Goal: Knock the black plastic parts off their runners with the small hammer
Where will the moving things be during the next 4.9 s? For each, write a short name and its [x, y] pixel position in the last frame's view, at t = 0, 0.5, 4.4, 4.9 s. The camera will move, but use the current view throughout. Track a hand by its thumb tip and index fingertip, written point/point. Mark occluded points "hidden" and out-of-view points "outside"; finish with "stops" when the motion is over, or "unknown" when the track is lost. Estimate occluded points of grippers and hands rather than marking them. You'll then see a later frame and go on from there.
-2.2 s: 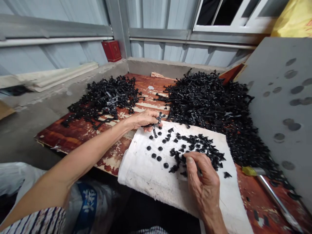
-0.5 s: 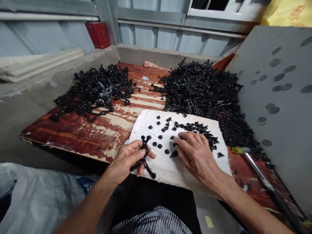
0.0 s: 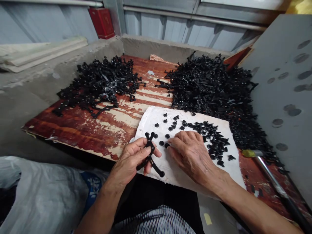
small hammer with yellow and black tips: [274, 182] [274, 182] [232, 191] [200, 165]
branched black plastic runner: [150, 155] [147, 155] [142, 146] [143, 143]
left hand: [154, 146]/[154, 148] [159, 148]/[153, 145] [153, 138]/[145, 146] [152, 138]/[145, 143]
right hand: [171, 145]/[168, 146] [203, 157]/[196, 150] [224, 192]/[213, 177] [198, 166]/[188, 148]

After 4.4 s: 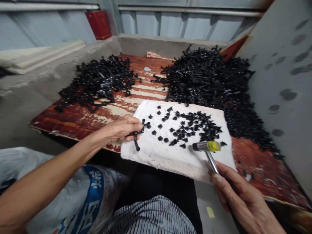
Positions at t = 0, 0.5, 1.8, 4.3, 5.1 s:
small hammer with yellow and black tips: [214, 169] [182, 141] [166, 120] hidden [208, 175]
branched black plastic runner: [136, 135] [137, 132] [136, 131] hidden [143, 131]
right hand: [214, 175]/[206, 164] [186, 150]/[177, 133] [172, 133]/[160, 108] [223, 185]/[217, 189] [200, 162]/[196, 156]

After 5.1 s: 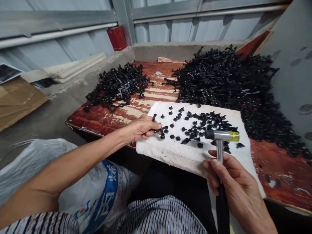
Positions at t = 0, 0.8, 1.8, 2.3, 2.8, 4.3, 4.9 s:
small hammer with yellow and black tips: [220, 169] [218, 168] [188, 134] [182, 132] [180, 132] [218, 153] [200, 143]
branched black plastic runner: [156, 128] [157, 128] [158, 128] [157, 127] [157, 128] [166, 148] [164, 146]
left hand: [162, 127]/[158, 127] [162, 127]/[159, 126] [163, 127]/[158, 124] [162, 127]/[160, 126] [164, 128]/[158, 126] [170, 138]/[164, 145] [169, 138]/[162, 142]
right hand: [212, 157]/[208, 154] [208, 156]/[205, 154] [193, 142]/[180, 123] [192, 146]/[178, 124] [192, 144]/[178, 125] [214, 157]/[211, 139] [206, 151]/[195, 131]

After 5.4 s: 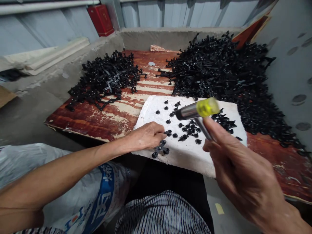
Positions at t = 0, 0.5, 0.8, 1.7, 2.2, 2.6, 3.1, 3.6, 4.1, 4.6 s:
small hammer with yellow and black tips: [209, 135] [207, 137] [205, 138] [206, 175] [205, 164] [199, 175] [199, 171] [215, 170] stops
branched black plastic runner: [160, 146] [160, 146] [162, 152] [173, 166] [178, 164] [175, 166] [176, 150] [172, 144] stops
left hand: [165, 137]/[158, 142] [163, 137]/[156, 142] [170, 144]/[161, 150] [182, 152]/[178, 156] [185, 146]/[186, 150] [186, 143]/[178, 142] [176, 144]/[171, 151] [172, 137]/[168, 143] stops

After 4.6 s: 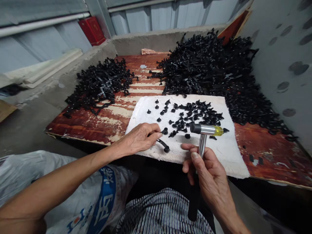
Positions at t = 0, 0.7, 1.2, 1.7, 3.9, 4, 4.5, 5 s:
small hammer with yellow and black tips: [199, 161] [194, 132] [179, 133] [182, 131] [244, 140] [246, 141] [251, 147] [250, 149]
branched black plastic runner: hidden hidden hidden hidden [203, 82] [214, 95] [224, 128] [224, 131]
left hand: [161, 134]/[157, 140] [159, 135]/[153, 140] [160, 135]/[155, 141] [161, 136]/[155, 143] [208, 64]/[201, 69] [223, 86]/[215, 91] [250, 118]/[223, 117] [246, 125]/[225, 129]
right hand: [192, 149]/[184, 146] [196, 144]/[187, 117] [194, 149]/[174, 127] [191, 148]/[178, 127] [241, 133]/[221, 141] [248, 133]/[224, 140] [243, 133]/[232, 143] [240, 135]/[232, 143]

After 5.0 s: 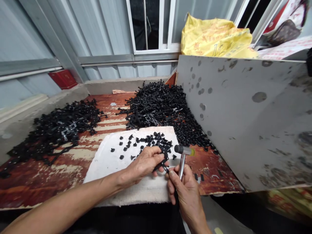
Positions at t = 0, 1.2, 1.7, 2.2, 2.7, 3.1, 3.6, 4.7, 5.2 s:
small hammer with yellow and black tips: [180, 175] [174, 176] [173, 178] [174, 177] [174, 177] [174, 176] [174, 174] [129, 157] [128, 151]
branched black plastic runner: [163, 164] [109, 171] [107, 174] [109, 174] [110, 173] [108, 173] stops
left hand: [172, 157]/[164, 161] [116, 158]/[112, 167] [115, 160]/[111, 169] [115, 159]/[112, 170] [115, 159]/[112, 170] [115, 159]/[109, 169] [117, 159]/[110, 170] [115, 160]/[107, 169] [115, 160]/[105, 171]
right hand: [170, 166]/[174, 171] [163, 171]/[170, 172] [163, 173]/[170, 173] [164, 172]/[170, 173] [164, 172]/[170, 173] [164, 172]/[170, 173] [164, 172]/[170, 172] [139, 167]/[122, 153] [132, 163]/[119, 146]

